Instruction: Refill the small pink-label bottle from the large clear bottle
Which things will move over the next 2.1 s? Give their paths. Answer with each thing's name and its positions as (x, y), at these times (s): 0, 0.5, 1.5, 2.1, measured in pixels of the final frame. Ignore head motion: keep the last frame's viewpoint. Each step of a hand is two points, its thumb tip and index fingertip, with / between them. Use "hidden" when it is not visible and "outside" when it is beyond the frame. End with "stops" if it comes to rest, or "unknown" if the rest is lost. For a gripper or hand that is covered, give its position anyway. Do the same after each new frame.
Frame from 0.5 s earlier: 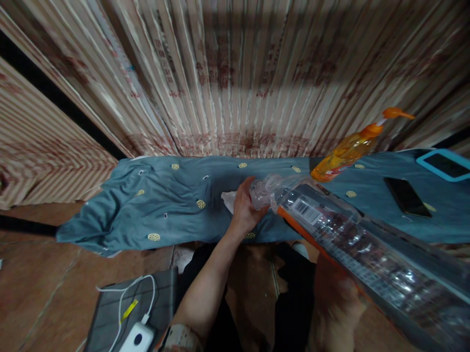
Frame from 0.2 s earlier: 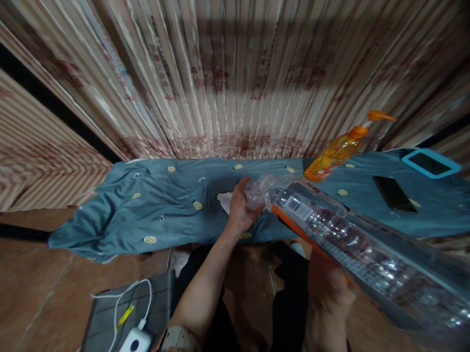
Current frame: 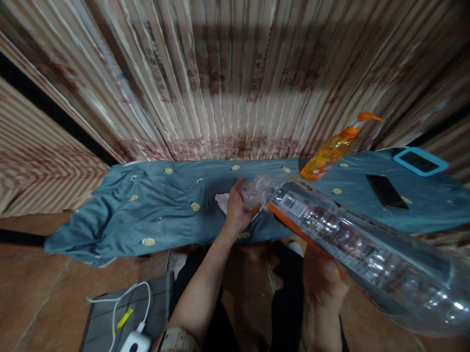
right hand: (321, 250)/(328, 221) (321, 250)/(335, 229) (325, 250)/(334, 222) (324, 246)/(343, 220)

